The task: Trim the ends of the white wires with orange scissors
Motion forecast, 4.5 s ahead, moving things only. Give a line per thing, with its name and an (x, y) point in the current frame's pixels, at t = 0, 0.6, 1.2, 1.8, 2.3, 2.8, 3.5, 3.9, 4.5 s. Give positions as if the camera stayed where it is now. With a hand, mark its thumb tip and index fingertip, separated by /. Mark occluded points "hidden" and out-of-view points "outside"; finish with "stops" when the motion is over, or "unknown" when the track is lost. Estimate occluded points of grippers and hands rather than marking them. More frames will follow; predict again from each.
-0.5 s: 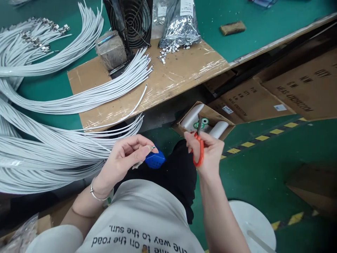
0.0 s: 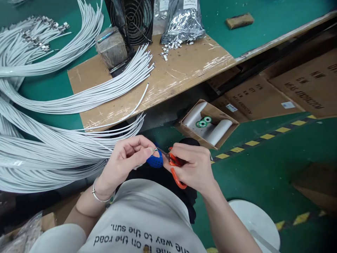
orange scissors: (174, 164) (177, 169) (177, 168) (175, 165) (191, 160) (178, 165) (178, 167) (178, 166) (180, 168)
right hand: (167, 153)/(183, 166) (168, 157)/(184, 169) (172, 157)/(186, 169) (168, 152)/(179, 168) (174, 145)/(190, 161) (167, 154)/(183, 167) (168, 156)/(182, 168) (168, 154)/(183, 168) (168, 156)/(184, 169)

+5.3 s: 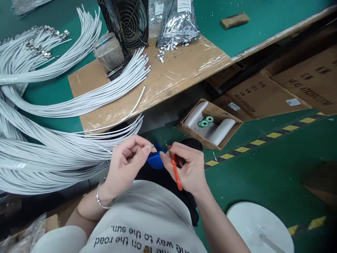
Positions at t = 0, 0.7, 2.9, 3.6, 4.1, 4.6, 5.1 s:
orange scissors: (175, 167) (165, 165) (254, 6) stops
bundle of white wires: (47, 139) (47, 139) (47, 139) (60, 145) (35, 137) (26, 156) outside
left hand: (150, 145)/(152, 151) (153, 145)/(154, 150) (100, 162)/(92, 132) (38, 131)/(27, 128) (2, 130)/(14, 138) unknown
right hand: (163, 152)/(175, 165) (168, 154)/(185, 167) unknown

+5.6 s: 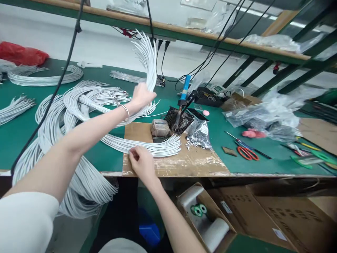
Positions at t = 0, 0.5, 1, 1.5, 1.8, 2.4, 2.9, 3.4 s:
bundle of white wires: (118, 118) (115, 127) (114, 128) stops
bundle of white wires: (108, 110) (108, 110) (108, 110) (108, 110) (118, 107) (90, 80) (86, 128) (141, 160)
left hand: (153, 99)/(151, 98) (159, 119)/(151, 117) (157, 122)/(152, 116) (128, 119)/(131, 111) (128, 116)/(125, 113) (111, 88)/(104, 87) (98, 134)/(95, 131) (143, 177)/(151, 157)
right hand: (131, 151)/(131, 153) (131, 155)/(131, 157) (132, 155)/(131, 156) (133, 154)/(131, 156) (133, 150)/(130, 153) (104, 66)/(105, 76) (127, 135)/(131, 127) (169, 169)/(158, 158)

